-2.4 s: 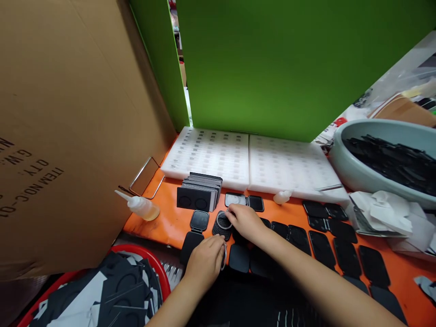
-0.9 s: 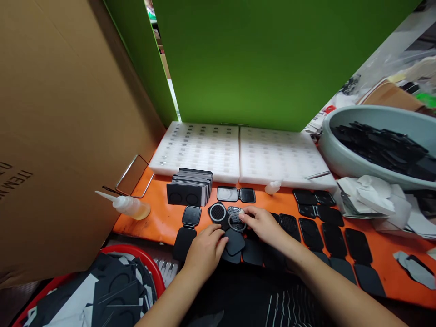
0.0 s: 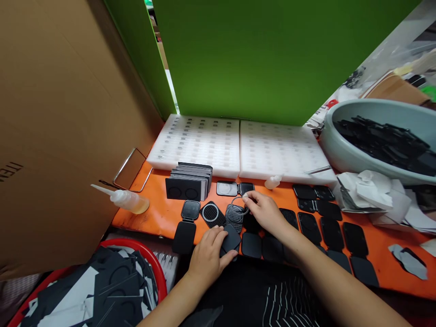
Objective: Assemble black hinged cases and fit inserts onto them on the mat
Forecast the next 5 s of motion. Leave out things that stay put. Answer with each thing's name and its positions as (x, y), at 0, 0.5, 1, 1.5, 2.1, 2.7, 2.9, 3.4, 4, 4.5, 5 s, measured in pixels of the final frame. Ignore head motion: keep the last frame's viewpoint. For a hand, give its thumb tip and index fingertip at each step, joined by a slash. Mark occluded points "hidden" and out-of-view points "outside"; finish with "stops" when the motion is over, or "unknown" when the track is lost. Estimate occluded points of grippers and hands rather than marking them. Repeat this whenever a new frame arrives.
silver metal ring: (240, 205) (233, 214) (234, 213) (232, 214) (239, 208) (232, 211) stops
silver metal ring: hidden hidden hidden hidden hidden hidden hidden hidden hidden (224, 158) (255, 211)
silver metal ring: hidden hidden hidden hidden hidden hidden hidden hidden hidden (177, 144) (254, 244)
left hand: (232, 249)/(227, 233) (232, 249)/(230, 228) (237, 249)/(237, 225) (229, 244)/(232, 236) (217, 241)/(222, 231) (217, 238)/(221, 228) (209, 219)/(215, 208) (176, 147)/(180, 144) (167, 147)/(174, 145) (178, 146)/(178, 147) (251, 229)/(255, 234)
right hand: (244, 197)/(242, 201) (236, 205)/(236, 210) (235, 203)/(237, 205) (234, 205)/(231, 208) (240, 199)/(236, 202) (235, 195)/(233, 199) (225, 179)/(221, 182) (198, 143)/(196, 144) (182, 141)/(183, 144) (232, 152)/(231, 158) (258, 202)/(257, 208)

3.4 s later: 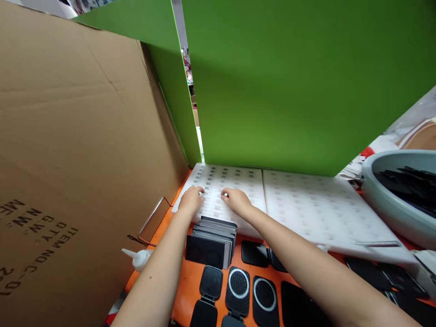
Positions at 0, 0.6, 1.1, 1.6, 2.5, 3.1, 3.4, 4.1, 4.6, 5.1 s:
silver metal ring: hidden hidden (253, 222) (298, 299) (291, 297) stops
silver metal ring: hidden hidden (202, 197) outside outside (321, 310) stops
silver metal ring: hidden hidden hidden hidden hidden hidden hidden hidden (217, 180) (349, 305)
left hand: (200, 198)/(205, 195) (193, 198)/(199, 196) (203, 199)/(203, 199) outside outside outside outside (197, 198)/(201, 195) (206, 195)/(204, 199) (218, 195)/(222, 196)
right hand: (223, 196)/(220, 196) (206, 193)/(207, 196) (263, 218)/(262, 224) (302, 286)/(301, 296) outside (326, 297)/(319, 298) (330, 291)/(315, 284) (209, 191)/(206, 191) (221, 179)/(220, 180) (367, 299)/(364, 308)

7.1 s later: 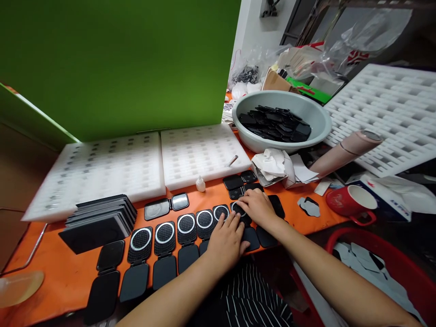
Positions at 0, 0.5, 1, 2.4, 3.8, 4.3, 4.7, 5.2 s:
silver metal ring: hidden hidden hidden (228, 181) (249, 205) stops
silver metal ring: hidden hidden hidden (84, 173) (269, 236) (271, 203) (268, 203) (263, 203)
left hand: (249, 243)/(245, 224) (199, 212)/(202, 204) (67, 179)/(76, 177) (78, 169)/(91, 169) (267, 232)/(266, 226) (288, 240)/(282, 219) (287, 238)/(279, 219) (285, 238)/(284, 217)
right hand: (239, 201)/(239, 202) (219, 203)/(213, 202) (97, 173)/(95, 176) (215, 174)/(215, 180) (275, 229)/(273, 232) (280, 197)/(275, 197) (278, 196)/(272, 196) (281, 199)/(276, 196)

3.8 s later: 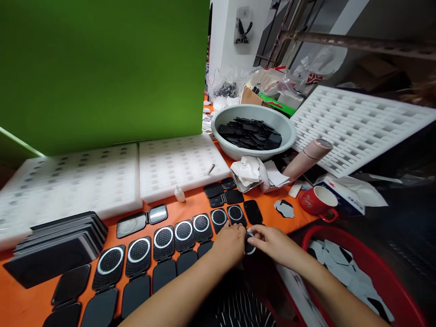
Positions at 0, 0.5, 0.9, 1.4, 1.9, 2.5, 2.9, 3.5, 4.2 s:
silver metal ring: (249, 242) (253, 209) (250, 208) (240, 213) stops
black and white insert backing sheet: (46, 263) (46, 263) (46, 263) (46, 263) (46, 263) (49, 261) (19, 271) (132, 255) (154, 263)
black rounded square insert: hidden hidden hidden hidden hidden hidden hidden (124, 240) (149, 248)
black rounded square insert: hidden hidden hidden hidden hidden hidden hidden (131, 276) (153, 285)
left hand: (244, 238)/(244, 232) (264, 244)/(258, 224) (263, 242)/(256, 223) (260, 242)/(258, 221) (146, 257)/(155, 264) (60, 265)/(63, 241) (11, 269)/(22, 264) (119, 269)/(127, 263) (144, 274)/(152, 254)
right hand: (250, 234)/(249, 237) (256, 202)/(252, 202) (254, 201)/(250, 202) (256, 204)/(253, 201) (191, 228)/(191, 234) (114, 258)/(116, 264) (117, 255)/(114, 259) (132, 258)/(125, 250) (148, 266)/(140, 244)

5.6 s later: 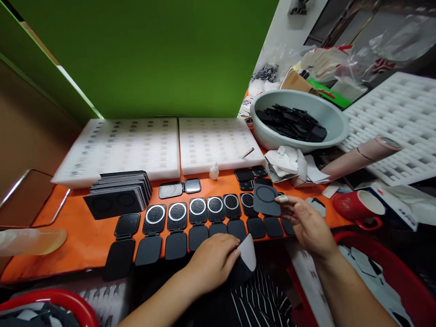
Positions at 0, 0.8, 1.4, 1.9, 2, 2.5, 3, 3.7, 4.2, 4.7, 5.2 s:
black and white insert backing sheet: (243, 260) (245, 258) (244, 257) (243, 257) (243, 257) (243, 258) (233, 210) (205, 193) (215, 201) (203, 212) (199, 230)
black rounded square insert: (267, 200) (236, 206) (233, 205) (232, 205) stops
black rounded square insert: (239, 272) (241, 269) (239, 268) (239, 268) (239, 268) (239, 269) (238, 218) (214, 191) (227, 199) (220, 219) (214, 234)
left hand: (238, 252)/(242, 254) (243, 243)/(246, 239) (243, 243)/(246, 239) (243, 242)/(245, 239) (243, 242)/(245, 238) (242, 242)/(245, 241) (225, 213)/(226, 219) (204, 207)/(203, 208) (217, 216)/(214, 220) (217, 222)/(219, 221) (212, 239)/(218, 236)
right hand: (289, 203)/(280, 199) (241, 205)/(244, 206) (239, 204)/(240, 205) (238, 204)/(240, 206) (238, 204)/(240, 206) (236, 203)/(237, 206) (252, 207)/(248, 208) (219, 250)/(212, 235) (225, 208)/(224, 220) (220, 226)/(215, 221) (216, 242)/(209, 247)

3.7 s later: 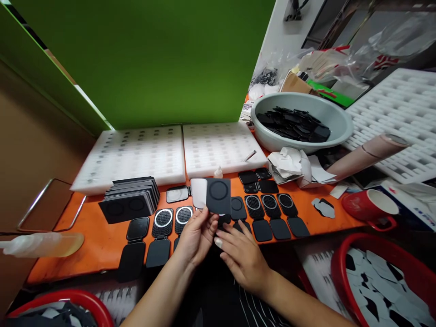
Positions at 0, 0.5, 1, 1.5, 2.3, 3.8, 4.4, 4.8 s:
black and white insert backing sheet: (210, 195) (220, 203) (210, 213) (207, 231) (182, 161) (178, 154) stops
black rounded square insert: (219, 193) (231, 201) (225, 220) (220, 235) (254, 191) (234, 201) (231, 195) (214, 229)
left hand: (209, 210)/(208, 210) (221, 217)/(219, 222) (222, 223)/(224, 222) (218, 239)/(224, 237) (176, 160)/(176, 166) (172, 152)/(170, 134) (202, 182)/(204, 196) (204, 227)/(209, 246)
right hand: (225, 251)/(218, 236) (229, 209)/(229, 221) (225, 227)/(220, 222) (222, 243)/(215, 248) (268, 194)/(263, 196) (249, 200)/(245, 200) (239, 203)/(234, 201) (222, 229)/(224, 232)

